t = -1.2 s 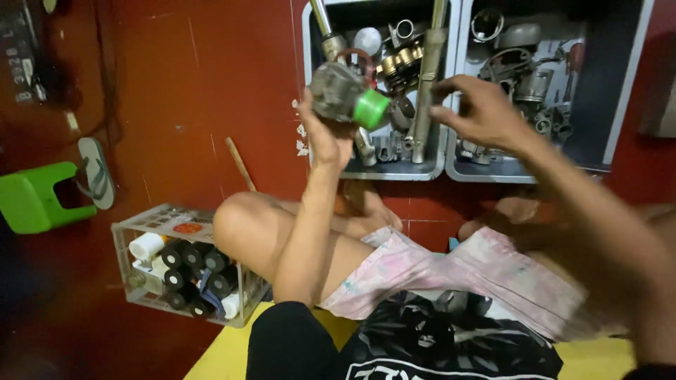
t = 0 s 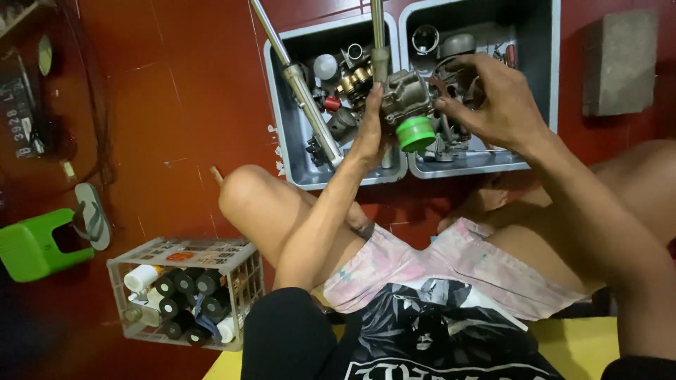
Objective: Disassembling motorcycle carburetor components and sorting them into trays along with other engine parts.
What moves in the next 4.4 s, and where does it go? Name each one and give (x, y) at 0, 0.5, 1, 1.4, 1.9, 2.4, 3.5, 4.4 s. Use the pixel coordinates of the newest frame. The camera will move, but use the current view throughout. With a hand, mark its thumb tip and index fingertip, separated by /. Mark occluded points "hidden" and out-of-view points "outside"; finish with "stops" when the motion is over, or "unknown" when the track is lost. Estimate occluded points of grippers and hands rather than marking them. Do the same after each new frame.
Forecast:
carburetor with green intake funnel: (409, 108) (413, 114) (407, 114) (418, 115) (399, 98) (393, 99) (368, 99) (370, 104)
left hand: (375, 87)/(408, 84) (396, 99)/(397, 79) (396, 97)/(399, 80) (404, 107)/(399, 80) (393, 99)/(371, 79) (389, 100)/(372, 82) (361, 97)/(348, 81) (366, 103)/(351, 86)
right hand: (437, 106)/(450, 66) (442, 107)/(443, 54) (437, 116)/(417, 83) (440, 121)/(435, 74) (435, 106)/(429, 72) (434, 105)/(436, 73) (515, 123)/(508, 124) (438, 143)/(434, 133)

